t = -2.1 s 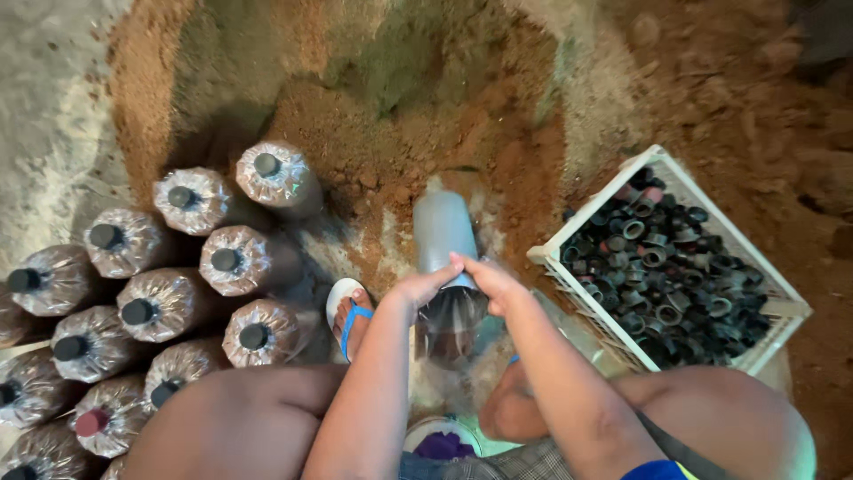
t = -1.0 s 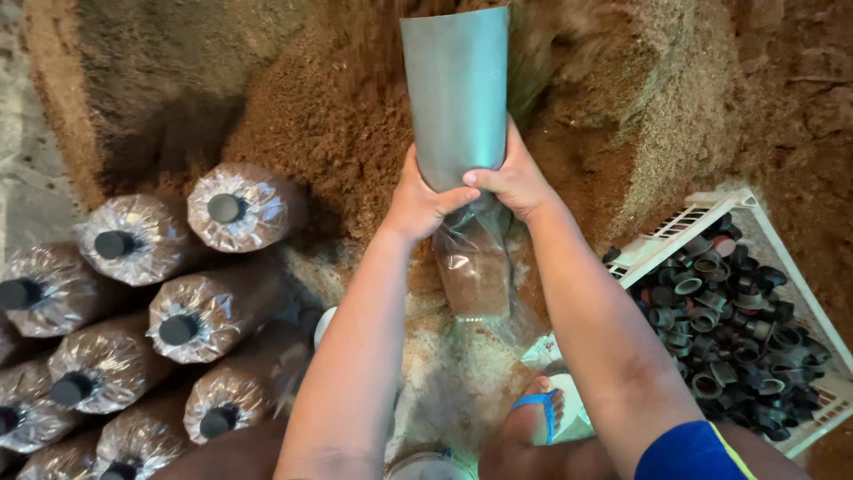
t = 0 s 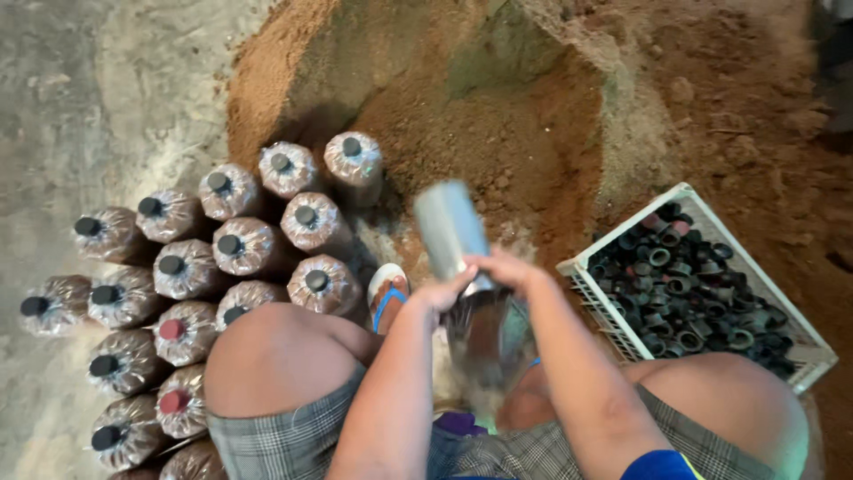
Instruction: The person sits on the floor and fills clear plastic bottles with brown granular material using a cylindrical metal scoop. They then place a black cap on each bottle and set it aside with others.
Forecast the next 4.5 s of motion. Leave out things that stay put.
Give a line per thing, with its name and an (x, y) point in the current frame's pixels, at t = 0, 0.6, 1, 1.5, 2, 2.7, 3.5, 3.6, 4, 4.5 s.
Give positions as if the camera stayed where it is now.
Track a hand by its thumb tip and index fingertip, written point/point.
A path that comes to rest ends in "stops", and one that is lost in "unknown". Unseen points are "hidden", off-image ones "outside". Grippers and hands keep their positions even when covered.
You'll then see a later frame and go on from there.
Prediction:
gray cylindrical scoop tube: (453, 233) (408, 226) (407, 174) (431, 143) (482, 136) (519, 127) (447, 176) (447, 168) (460, 158) (506, 141)
clear plastic bag of brown granules: (480, 336) (435, 321) (425, 267) (436, 244) (467, 239) (504, 258) (458, 275) (457, 266) (459, 264) (472, 261)
left hand: (499, 267)/(461, 280) (430, 252)/(395, 273) (426, 196)/(398, 214) (446, 183)/(420, 171) (491, 205)/(459, 159) (527, 207)/(497, 154) (465, 204)/(437, 205) (465, 195)/(436, 204) (469, 205)/(437, 192) (494, 233)/(473, 179)
right hand: (452, 261)/(465, 264) (417, 244)/(420, 249) (411, 193)/(417, 198) (431, 181)/(446, 155) (474, 198)/(506, 145) (507, 199)/(547, 144) (443, 201)/(456, 205) (441, 188)/(456, 191) (450, 191)/(476, 167) (478, 216)/(537, 157)

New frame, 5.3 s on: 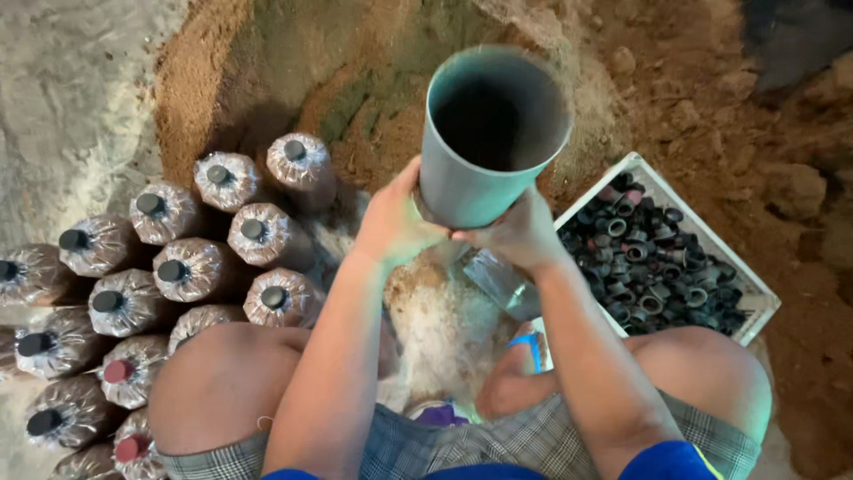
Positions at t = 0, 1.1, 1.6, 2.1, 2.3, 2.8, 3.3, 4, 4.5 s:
gray cylindrical scoop tube: (485, 144) (465, 177) (450, 192) (449, 184) (446, 187) (461, 176) (466, 185) (476, 178) (548, 143)
clear plastic bag of brown granules: hidden (437, 250) (438, 268) (439, 260) (439, 262) (445, 261) (451, 256) (444, 259) (448, 233)
left hand: (459, 235)/(437, 155) (439, 236)/(426, 179) (441, 259)/(420, 195) (412, 225)/(417, 202) (404, 227)/(405, 220) (453, 257)/(431, 196) (453, 259)/(429, 194) (450, 260)/(428, 201) (461, 253)/(435, 194)
right hand: (450, 238)/(482, 184) (441, 239)/(466, 202) (439, 260)/(472, 206) (484, 212)/(483, 227) (467, 256)/(475, 190) (449, 230)/(526, 144) (464, 225)/(513, 206) (472, 218)/(532, 198) (544, 192)/(624, 183)

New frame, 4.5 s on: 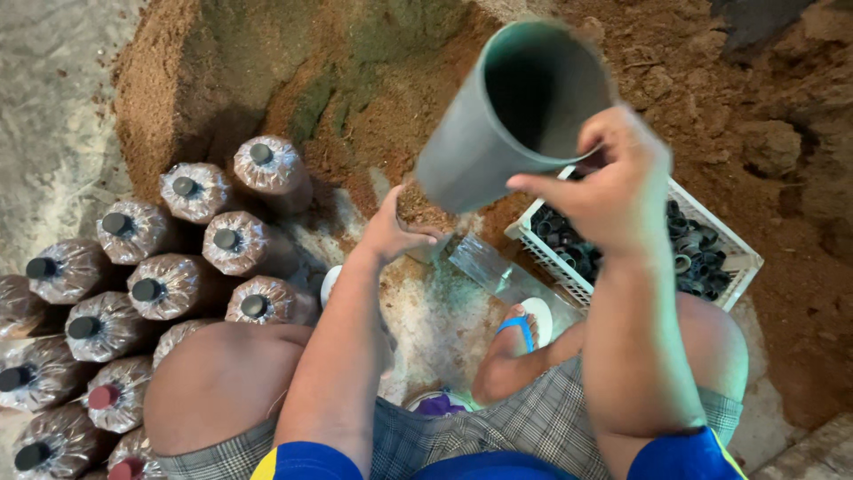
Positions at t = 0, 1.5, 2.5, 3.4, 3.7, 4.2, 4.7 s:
gray cylindrical scoop tube: (507, 123) (462, 171) stops
clear plastic bag of brown granules: (425, 224) (428, 217) (419, 233) (408, 217) (402, 245) (409, 267) (408, 262)
left hand: (440, 242)/(409, 185) (393, 200)/(389, 218) (385, 228)/(381, 239) (420, 220)/(392, 184) (388, 175)/(383, 180) (392, 184)/(390, 196) (393, 180)/(387, 199)
right hand: (507, 174)/(585, 157) (458, 204)/(469, 218) (442, 209)/(452, 224) (403, 256)/(422, 181) (381, 226)/(398, 181) (392, 194)/(401, 203) (397, 190)/(410, 204)

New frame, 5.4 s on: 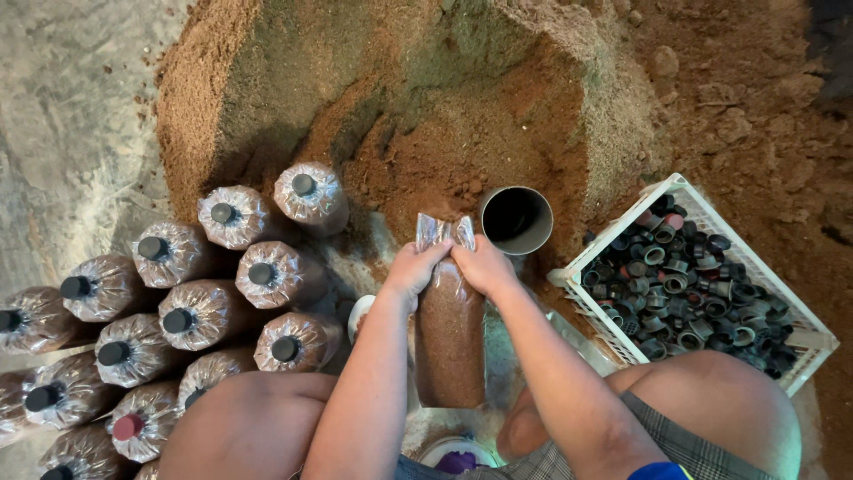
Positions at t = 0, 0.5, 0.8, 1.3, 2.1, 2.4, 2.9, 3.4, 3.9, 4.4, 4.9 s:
clear plastic bag of brown granules: (449, 320) (449, 312) (455, 264) (466, 267) (454, 291) (453, 285) (447, 280) (442, 280) (451, 282) (453, 294) (450, 296)
left hand: (462, 239)/(445, 247) (449, 240)/(441, 247) (444, 232)/(433, 223) (442, 250)/(442, 242) (425, 276)/(422, 267) (435, 296)/(426, 271) (453, 305)/(439, 272) (462, 282)/(444, 258) (460, 274)/(453, 267) (468, 281)/(457, 285) (454, 284)/(453, 286)
right hand: (450, 247)/(460, 250) (450, 242)/(463, 248) (458, 239)/(475, 226) (504, 265)/(502, 268) (486, 266)/(488, 267) (464, 311)/(478, 257) (440, 313)/(461, 244) (432, 308)/(447, 258) (445, 292)/(449, 245) (451, 290)/(447, 244) (436, 304)/(432, 248)

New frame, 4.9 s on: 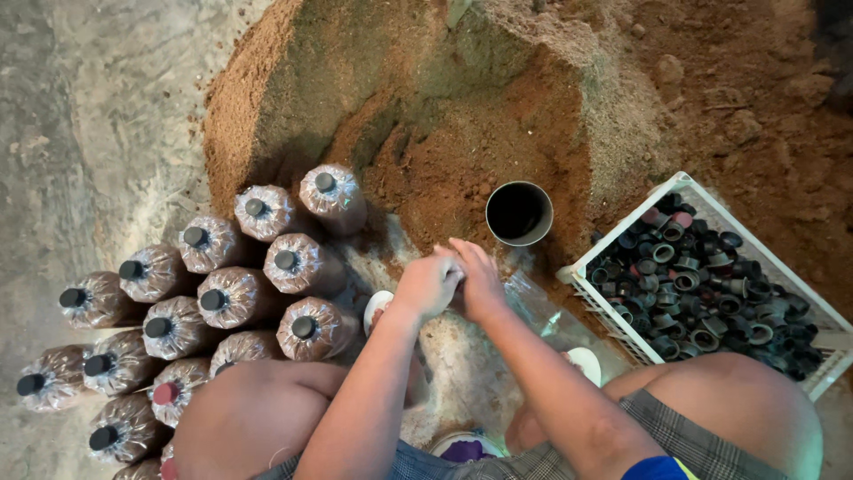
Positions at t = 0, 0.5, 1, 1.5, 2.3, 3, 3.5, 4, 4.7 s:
clear plastic bag of brown granules: (456, 287) (456, 285) (454, 264) (449, 277) (448, 276) (451, 274) (473, 273) (468, 281) (456, 268)
left hand: (459, 274)/(459, 277) (466, 271)/(462, 269) (426, 226)/(445, 229) (420, 243)/(438, 243) (421, 249)/(442, 258) (427, 241)/(433, 244) (470, 293)/(472, 247) (472, 272)/(471, 272) (424, 214)/(455, 219)
right hand: (443, 296)/(439, 242) (455, 297)/(445, 253) (451, 247)/(447, 247) (457, 267)/(449, 259) (450, 258)/(449, 264) (452, 258)/(459, 258) (464, 282)/(489, 236) (463, 281)/(459, 248) (450, 245)/(453, 247)

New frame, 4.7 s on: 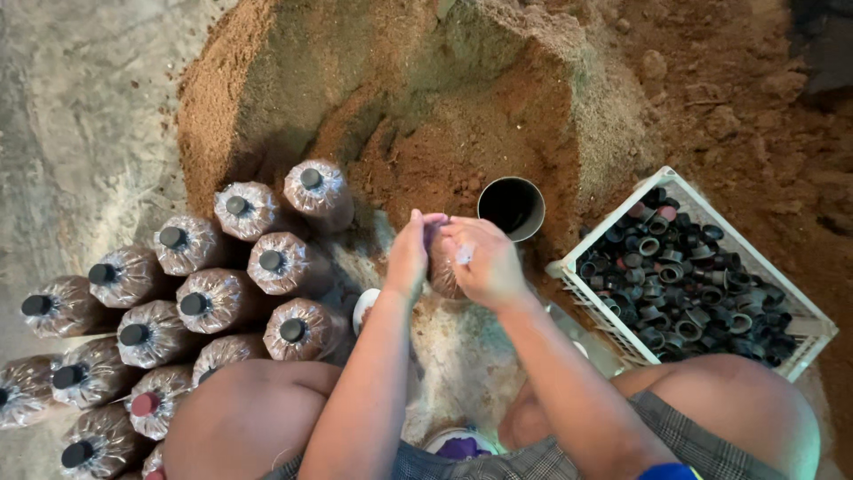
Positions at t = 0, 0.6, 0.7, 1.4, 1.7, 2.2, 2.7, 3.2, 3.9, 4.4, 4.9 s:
clear plastic bag of brown granules: (448, 265) (449, 273) (454, 274) (529, 250) (537, 251) (541, 248) (537, 252) (532, 250) (535, 252) (530, 255) (528, 260)
black plastic cap ring: hidden hidden hidden hidden hidden hidden hidden hidden hidden (609, 243) (552, 273)
left hand: (416, 210)/(446, 216) (468, 298)/(441, 235) (468, 289)/(455, 237) (537, 266)/(534, 234) (541, 255)/(544, 246) (542, 254)/(545, 249) (538, 259)/(542, 254) (534, 257)/(537, 251) (537, 259)/(542, 253) (532, 260)/(535, 255) (526, 276)/(540, 259)
right hand: (442, 242)/(445, 244) (441, 263)/(450, 259) (443, 267)/(452, 267) (521, 259)/(526, 247) (593, 248)/(590, 242) (602, 256)/(597, 265) (601, 251)/(596, 247) (604, 254)/(606, 255) (583, 259)/(590, 252) (599, 249)/(612, 237) (542, 284)/(549, 250)

